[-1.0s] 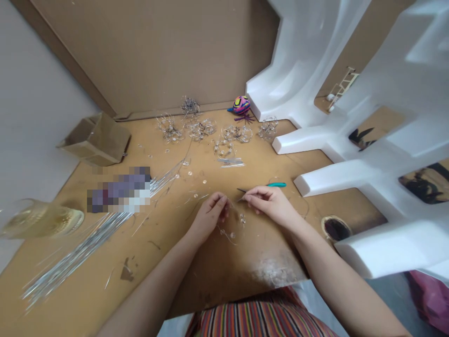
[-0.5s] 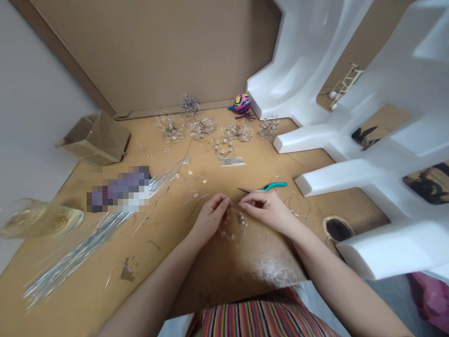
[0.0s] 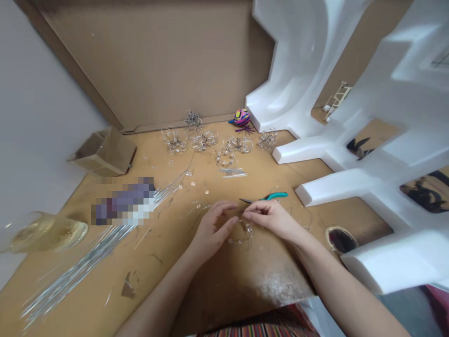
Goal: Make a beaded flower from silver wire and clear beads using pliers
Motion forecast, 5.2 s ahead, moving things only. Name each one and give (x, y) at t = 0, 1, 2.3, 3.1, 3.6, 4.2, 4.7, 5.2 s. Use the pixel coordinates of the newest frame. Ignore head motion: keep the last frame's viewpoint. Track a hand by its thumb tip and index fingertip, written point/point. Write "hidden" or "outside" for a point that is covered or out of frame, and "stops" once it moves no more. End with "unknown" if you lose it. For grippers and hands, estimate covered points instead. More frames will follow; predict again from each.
silver wire loops with clear beads: (241, 230) (232, 225) (241, 224) (241, 225) (244, 226) (246, 231) stops
left hand: (236, 218)/(239, 209) (220, 204)/(221, 205) (231, 216)/(236, 212) (232, 216)/(237, 214) (231, 218)/(237, 215) (229, 218)/(235, 220) stops
right hand: (243, 214)/(243, 219) (238, 218)/(235, 222) (246, 217)/(240, 215) (253, 216)/(241, 216) (253, 220)/(241, 218) stops

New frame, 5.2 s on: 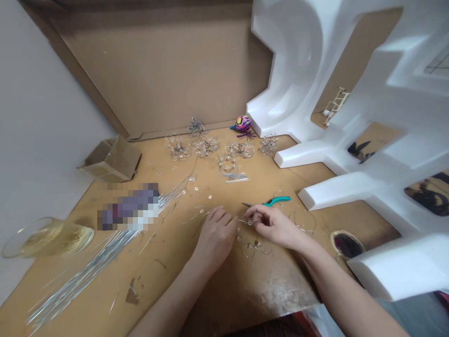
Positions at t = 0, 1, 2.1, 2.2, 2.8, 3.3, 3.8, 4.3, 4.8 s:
silver wire loops with clear beads: (249, 237) (247, 233) (248, 230) (247, 229) (247, 229) (247, 229) (243, 233) stops
left hand: (234, 222)/(238, 226) (231, 221)/(237, 222) (235, 222)/(239, 218) (238, 223)/(241, 220) (237, 222)/(240, 224) (236, 224)/(239, 228) (230, 212)/(232, 217) (234, 218)/(233, 218) (234, 219)/(232, 220)
right hand: (258, 227)/(246, 221) (258, 226)/(247, 215) (248, 222)/(245, 220) (248, 221)/(245, 220) (249, 224)/(244, 218) (253, 222)/(242, 211) (250, 222)/(244, 222) (248, 220)/(248, 223) (247, 221)/(249, 225)

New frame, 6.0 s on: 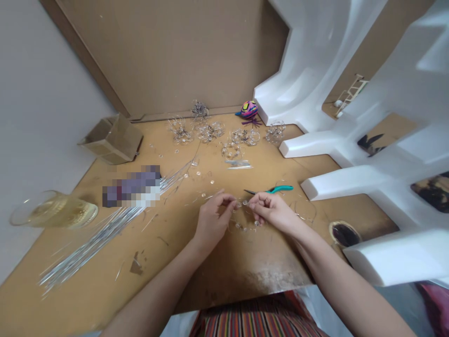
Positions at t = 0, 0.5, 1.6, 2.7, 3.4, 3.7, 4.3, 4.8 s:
silver wire loops with clear beads: (245, 215) (241, 215) (240, 214) (242, 217) (241, 221) (245, 224) (246, 227) (243, 224)
teal-handled needle-nose pliers: (269, 193) (269, 193) (269, 193) (269, 193) (269, 193) (266, 199) (268, 198) (286, 208)
left hand: (236, 202)/(237, 205) (234, 199)/(230, 196) (236, 203)/(237, 205) (237, 203)/(236, 206) (237, 203)/(236, 207) (240, 205)/(238, 209) (240, 205)/(238, 209) (236, 210)/(239, 214)
right hand: (249, 205)/(251, 209) (249, 210)/(246, 210) (243, 212)/(243, 207) (249, 210)/(241, 207) (246, 212)/(242, 211) (266, 203)/(262, 197) (279, 210)/(271, 193) (312, 215)/(296, 206)

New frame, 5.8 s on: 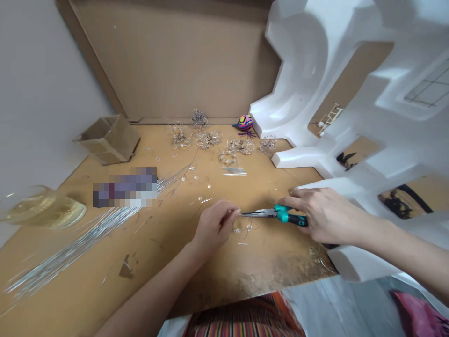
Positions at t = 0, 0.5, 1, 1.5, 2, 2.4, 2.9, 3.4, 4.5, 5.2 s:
teal-handled needle-nose pliers: (280, 213) (280, 217) (286, 215) (282, 216) (289, 210) (275, 215) (272, 214) (273, 214) (278, 213) (277, 213)
left hand: (235, 213)/(238, 215) (236, 211)/(237, 214) (225, 196)/(227, 192) (230, 202)/(231, 210) (228, 200)/(228, 212) (234, 205)/(234, 217) (234, 204)/(230, 219) (234, 204)/(231, 218) (236, 204)/(238, 213) (235, 206)/(236, 220)
right hand: (301, 218)/(288, 211) (305, 225)/(294, 222) (309, 226)/(294, 225) (302, 230)/(289, 228) (299, 222)/(287, 206) (286, 219)/(277, 203) (284, 220)/(275, 204) (286, 216)/(276, 202) (290, 217)/(283, 203) (288, 218)/(281, 202)

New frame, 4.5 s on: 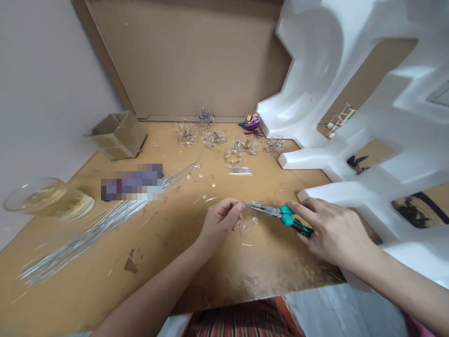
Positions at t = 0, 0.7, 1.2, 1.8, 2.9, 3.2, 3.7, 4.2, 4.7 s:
silver wire loops with clear beads: (246, 220) (246, 225) (245, 225) (231, 203) (237, 208) (239, 206) (242, 217) (242, 214) (237, 204)
teal-handled needle-nose pliers: (284, 215) (283, 216) (283, 216) (278, 218) (272, 199) stops
left hand: (242, 204)/(243, 214) (241, 206)/(241, 221) (240, 205)/(240, 219) (225, 192)/(225, 204) (229, 192)/(233, 201) (230, 192)/(234, 198) (238, 199)/(237, 206) (236, 198)/(235, 205) (226, 190)/(224, 194)
right hand: (297, 220)/(290, 205) (295, 221)/(288, 205) (293, 220)/(288, 205) (289, 230)/(281, 214) (251, 190)/(239, 195) (248, 201)/(244, 198) (247, 201)/(247, 207) (247, 201)/(246, 204) (248, 208)/(242, 195)

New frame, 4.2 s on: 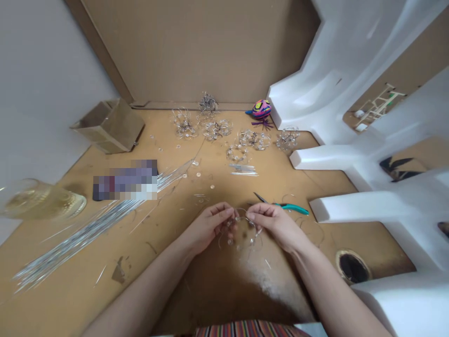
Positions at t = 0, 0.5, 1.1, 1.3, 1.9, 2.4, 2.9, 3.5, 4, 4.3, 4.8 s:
silver wire loops with clear beads: (241, 230) (236, 217) (238, 218) (239, 217) (241, 217) (243, 218) (243, 219) (242, 218) (242, 219) (241, 221) (243, 224)
left hand: (235, 210)/(234, 218) (223, 199)/(223, 202) (226, 202)/(226, 206) (226, 202)/(226, 206) (228, 203)/(228, 205) (231, 206)/(233, 208) (232, 205)/(238, 206) (228, 204)/(243, 207) (226, 203)/(241, 205) (229, 204)/(244, 208) (233, 210)/(244, 202)
right hand: (248, 215)/(247, 216) (249, 224)/(243, 205) (253, 212)/(250, 202) (254, 212)/(251, 201) (256, 210)/(252, 200) (255, 210)/(252, 200) (257, 209)/(254, 199) (257, 203)/(251, 197) (257, 206)/(251, 191) (250, 214)/(244, 200) (251, 209)/(244, 202)

